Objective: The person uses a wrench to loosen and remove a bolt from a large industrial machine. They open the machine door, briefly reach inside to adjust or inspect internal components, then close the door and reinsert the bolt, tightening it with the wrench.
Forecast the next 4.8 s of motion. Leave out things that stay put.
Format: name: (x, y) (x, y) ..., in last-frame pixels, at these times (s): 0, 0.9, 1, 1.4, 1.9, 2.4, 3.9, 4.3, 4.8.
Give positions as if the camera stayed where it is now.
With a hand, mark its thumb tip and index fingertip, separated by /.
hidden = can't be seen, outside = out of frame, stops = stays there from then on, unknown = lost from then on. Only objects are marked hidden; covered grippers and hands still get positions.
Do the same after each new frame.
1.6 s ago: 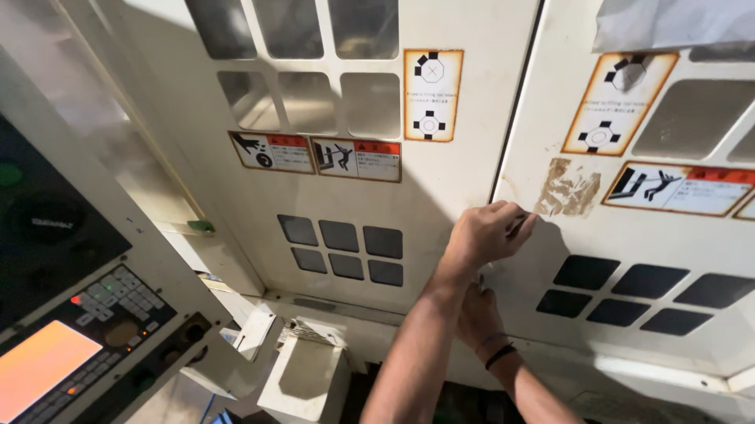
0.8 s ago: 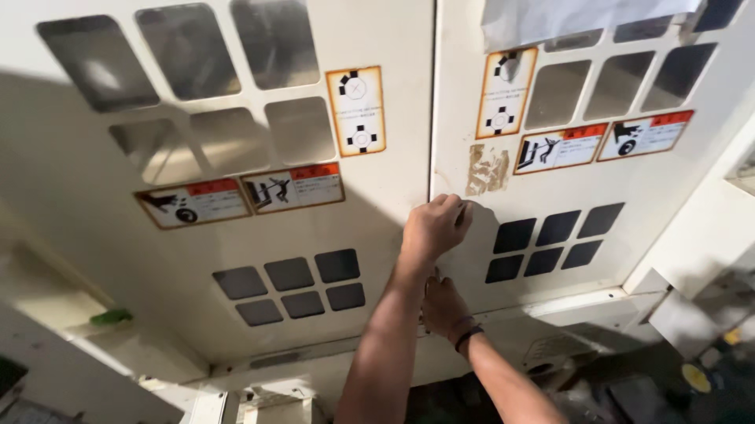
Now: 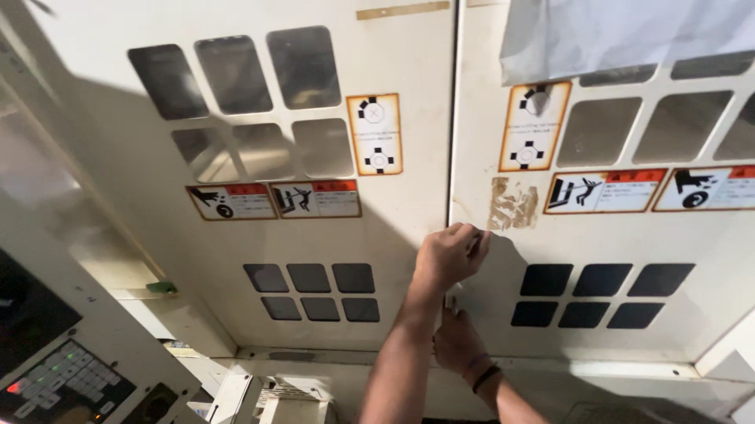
right hand: (434, 342)/(448, 332) (436, 339)/(448, 344) (437, 342)/(450, 345) (437, 337)/(441, 334) (429, 331)/(436, 321) (431, 332)/(439, 328) (431, 336)/(438, 329) (428, 335)/(435, 327) (434, 335)/(442, 333)

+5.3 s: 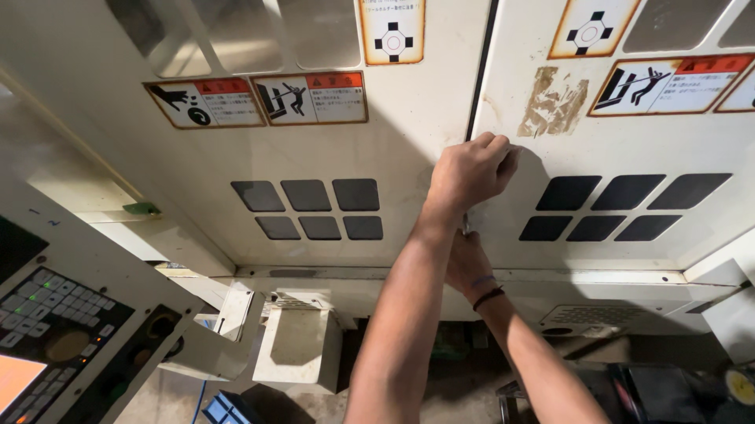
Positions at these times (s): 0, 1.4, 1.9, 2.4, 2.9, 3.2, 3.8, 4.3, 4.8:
left hand: (518, 149)/(499, 154) (460, 191)/(457, 198) (471, 190)/(456, 200) (465, 189)/(452, 200) stops
right hand: (440, 252)/(447, 247) (461, 238)/(459, 245) (463, 237)/(460, 248) (463, 239)/(465, 247) (469, 234)/(465, 247) (471, 234)/(463, 246) (465, 238)/(463, 245) (469, 236)/(460, 242) (489, 232)/(480, 236)

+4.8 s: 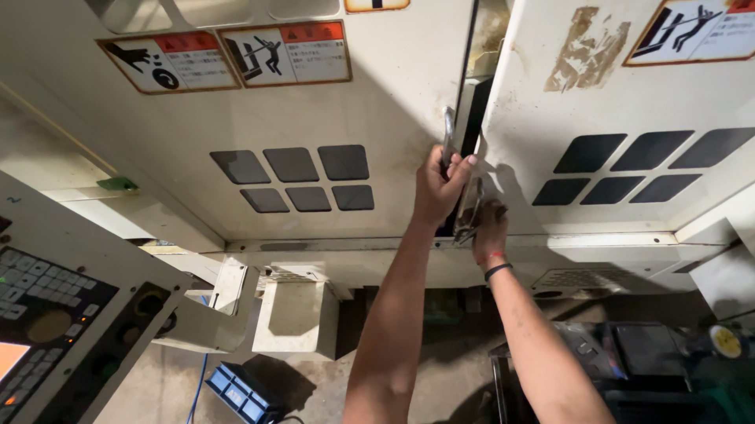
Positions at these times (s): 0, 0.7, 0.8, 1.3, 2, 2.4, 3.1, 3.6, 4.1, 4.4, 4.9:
cream sliding machine door with paper sheet and tape residue: (701, 29) (688, 31) (688, 31) (688, 31) (694, 30) (697, 29) (702, 29) (712, 28) (716, 27) (712, 25) (709, 28)
right hand: (492, 200)/(483, 204) (518, 197)/(507, 197) (513, 208)/(504, 212) (481, 301)/(483, 331) (468, 204)/(472, 210) (456, 214)/(470, 224) (450, 223)/(461, 228) (452, 224)/(461, 229) (451, 221)/(459, 223) (449, 217)/(458, 215) (449, 219)/(459, 222)

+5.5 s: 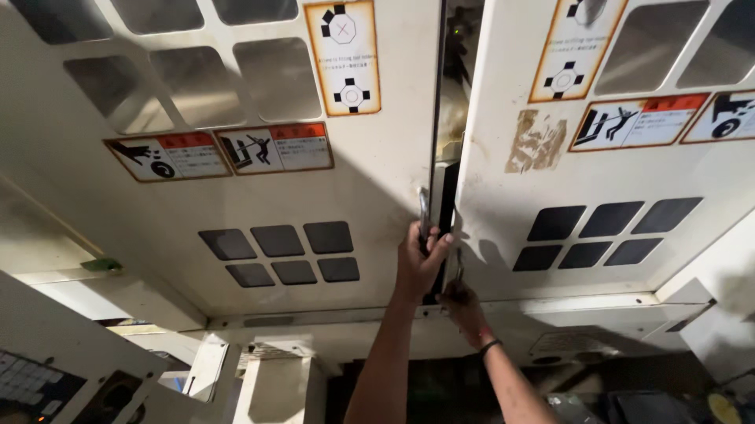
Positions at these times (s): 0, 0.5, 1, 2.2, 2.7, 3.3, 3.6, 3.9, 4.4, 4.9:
right hand: (438, 295)/(447, 298) (438, 296)/(448, 298) (446, 295)/(448, 298) (466, 271)/(457, 293) stops

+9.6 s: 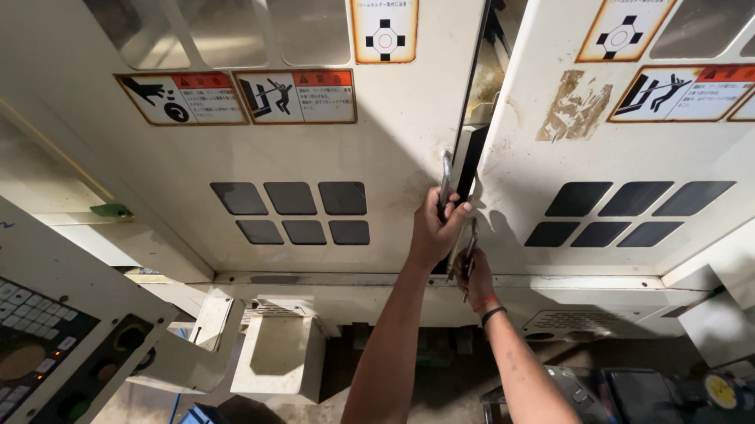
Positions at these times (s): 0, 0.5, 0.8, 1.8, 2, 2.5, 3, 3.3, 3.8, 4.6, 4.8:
cream sliding machine door with windows: (281, 97) (281, 97) (280, 97) (278, 96) (279, 96) (276, 96) (214, 93) (132, 96) (151, 143) (228, 134) (261, 132)
cream sliding machine door with paper sheet and tape residue: (679, 94) (680, 96) (682, 93) (680, 94) (681, 94) (682, 94) (724, 92) (690, 119) (636, 171) (647, 137) (644, 136)
thin metal wrench: (467, 272) (467, 274) (467, 272) (468, 274) (467, 275) (473, 278) (509, 282) (536, 288) (549, 286) (521, 286) (499, 287)
left hand: (467, 205)/(455, 201) (468, 206)/(456, 201) (467, 205)/(455, 200) (466, 205)/(454, 200) (467, 205)/(455, 200) (463, 207)/(449, 204) (416, 204)/(402, 201) (350, 197)/(337, 200) (284, 188)/(269, 201) (391, 195)/(375, 203) (427, 196)/(411, 202)
right hand: (477, 248)/(464, 266) (478, 249)/(464, 266) (476, 249)/(464, 265) (476, 248)/(462, 267) (476, 249)/(463, 266) (479, 248)/(464, 264) (518, 247)/(500, 259) (550, 248)/(530, 258) (571, 248)/(552, 264) (538, 248)/(520, 264) (513, 248)/(497, 265)

